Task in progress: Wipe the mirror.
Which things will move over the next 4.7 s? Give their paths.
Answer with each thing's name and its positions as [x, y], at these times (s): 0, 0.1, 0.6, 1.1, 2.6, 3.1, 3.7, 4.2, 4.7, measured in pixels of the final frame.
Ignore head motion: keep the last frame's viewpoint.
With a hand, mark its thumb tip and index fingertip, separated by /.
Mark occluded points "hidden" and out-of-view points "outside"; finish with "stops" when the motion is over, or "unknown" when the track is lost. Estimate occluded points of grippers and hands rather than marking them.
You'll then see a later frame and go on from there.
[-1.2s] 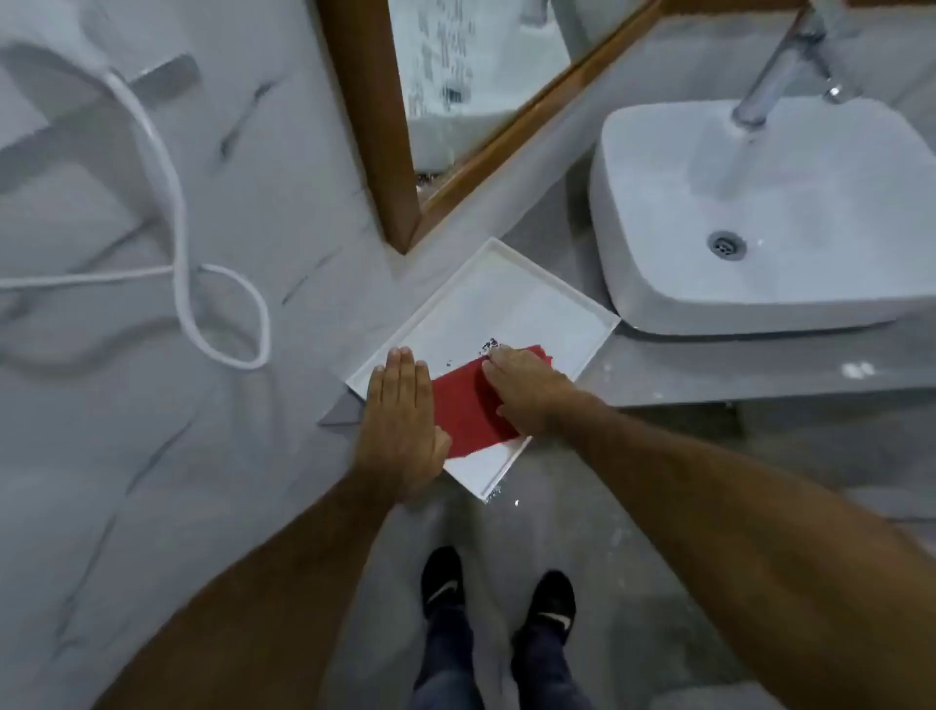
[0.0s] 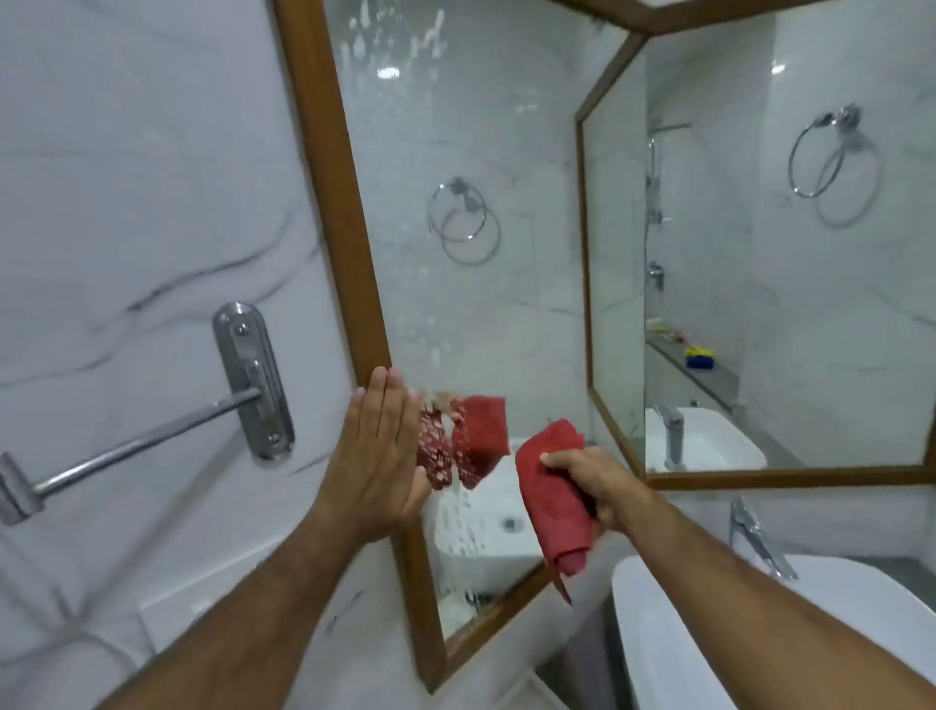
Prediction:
red cloth: [554, 495] [543, 421] [528, 81] [404, 100] [427, 158] [385, 135] [411, 182] [446, 304] [444, 357]
left hand: [419, 475]/[408, 397] [399, 386]/[389, 305] [327, 132]/outside [335, 130]/outside [366, 223]/[290, 37] [369, 224]/[292, 40] [370, 237]/[295, 52] [373, 268]/[312, 130] [397, 370]/[342, 261]
right hand: [538, 466]/[544, 463] [533, 377]/[535, 379] [477, 39]/[481, 38] [385, 155]/[388, 150] [400, 179]/[400, 169] [375, 132]/[387, 95] [391, 197]/[419, 110] [435, 323]/[399, 287] [415, 386]/[400, 338]

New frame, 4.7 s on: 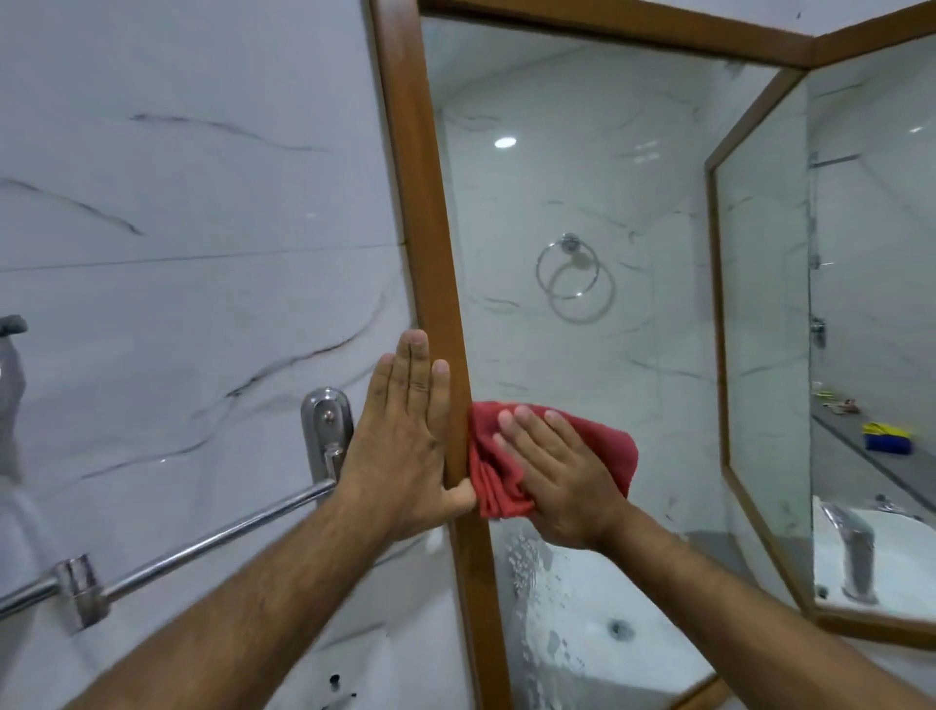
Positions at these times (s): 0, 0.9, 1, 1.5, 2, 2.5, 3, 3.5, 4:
red cloth: [541, 454] [566, 490] [555, 470] [597, 589] outside outside [567, 707] [511, 630] outside
left hand: [485, 471]/[432, 350] [466, 550]/[453, 462] [468, 557]/[454, 473] [478, 586]/[458, 507] [496, 624]/[472, 550] [494, 638]/[475, 559] [466, 693]/[460, 586] [484, 581]/[442, 506] [505, 708]/[464, 600]
right hand: [507, 484]/[493, 428] [556, 495]/[528, 461] [531, 485]/[538, 427] [587, 605]/[556, 576] outside outside [578, 695]/[544, 637] [490, 649]/[512, 583] outside

